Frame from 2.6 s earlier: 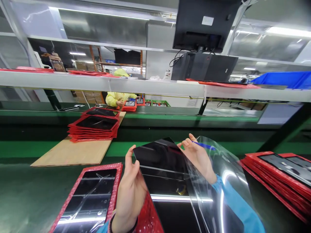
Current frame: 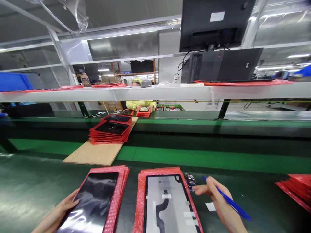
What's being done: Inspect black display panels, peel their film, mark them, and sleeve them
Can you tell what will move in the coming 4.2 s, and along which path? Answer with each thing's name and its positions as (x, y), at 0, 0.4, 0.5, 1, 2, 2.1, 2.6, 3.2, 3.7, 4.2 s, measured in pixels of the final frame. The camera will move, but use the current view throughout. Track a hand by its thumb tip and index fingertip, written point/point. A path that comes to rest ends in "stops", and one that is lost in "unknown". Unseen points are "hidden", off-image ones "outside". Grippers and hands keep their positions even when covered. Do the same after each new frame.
blue pen: (228, 200) (214, 232) outside outside outside outside (235, 205) (225, 200) (219, 199) (222, 186)
black display panel: (92, 204) (97, 203) (98, 202) (113, 178) stops
black display panel: (169, 206) (169, 206) (169, 206) (169, 206) (173, 214) (176, 209) (174, 180) (167, 176) (167, 175) (171, 172)
red bubble-wrap sleeve: (113, 201) (120, 196) stops
right hand: (206, 178)/(204, 191) (186, 214)/(191, 229) (183, 229)/outside outside (196, 225)/outside (203, 217)/(206, 224) (202, 180)/(194, 177) (191, 179)/(185, 181) (188, 174)/(198, 189) (210, 176)/(189, 164)

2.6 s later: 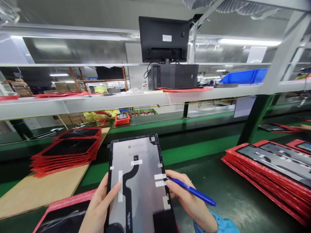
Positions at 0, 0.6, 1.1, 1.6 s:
blue pen: (191, 190) (184, 189) (181, 190) (181, 178)
black display panel: (138, 189) (131, 188) (134, 186) (135, 182)
left hand: (121, 179)/(115, 166) (116, 180)/(110, 167) (116, 186)/(106, 175) (125, 199)/(140, 185)
right hand: (166, 178)/(162, 177) (158, 180)/(154, 185) (156, 176)/(166, 188) (171, 172)/(156, 166)

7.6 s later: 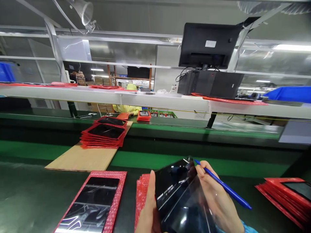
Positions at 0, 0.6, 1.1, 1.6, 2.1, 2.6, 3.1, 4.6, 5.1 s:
blue pen: (225, 186) (229, 185) (215, 178) (214, 179) (223, 189) (215, 186) (198, 187) (229, 223) outside
black display panel: (181, 202) (176, 203) (174, 206) (174, 206) (185, 206) (170, 213) hidden (83, 218) (88, 213)
red bubble-wrap sleeve: (143, 194) (143, 194) (143, 194) (143, 194) (143, 194) (143, 194) hidden (115, 212) (113, 214)
right hand: (199, 172)/(204, 170) (200, 170)/(207, 167) (191, 172)/(197, 167) (189, 170)/(195, 166) (198, 173)/(205, 168) (199, 172)/(200, 168) (187, 179)/(185, 177) (206, 198)/(195, 204) unknown

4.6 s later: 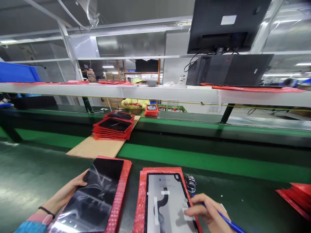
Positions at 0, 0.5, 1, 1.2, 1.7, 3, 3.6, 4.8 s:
blue pen: (230, 224) outside outside outside outside (227, 205) (227, 200) (231, 210)
black display panel: (91, 197) (95, 194) (100, 192) stops
black display panel: (169, 205) (169, 205) (169, 205) (169, 205) (173, 212) (174, 175) (172, 172) (183, 169)
red bubble-wrap sleeve: (118, 196) (117, 198) (125, 185) stops
left hand: (92, 182)/(98, 167) (101, 170)/(100, 164) (143, 209)/(144, 199) (146, 200)/(146, 194) (161, 204)/(160, 186) (159, 164)/(148, 151) (156, 160)/(147, 148) (178, 209)/(186, 212)

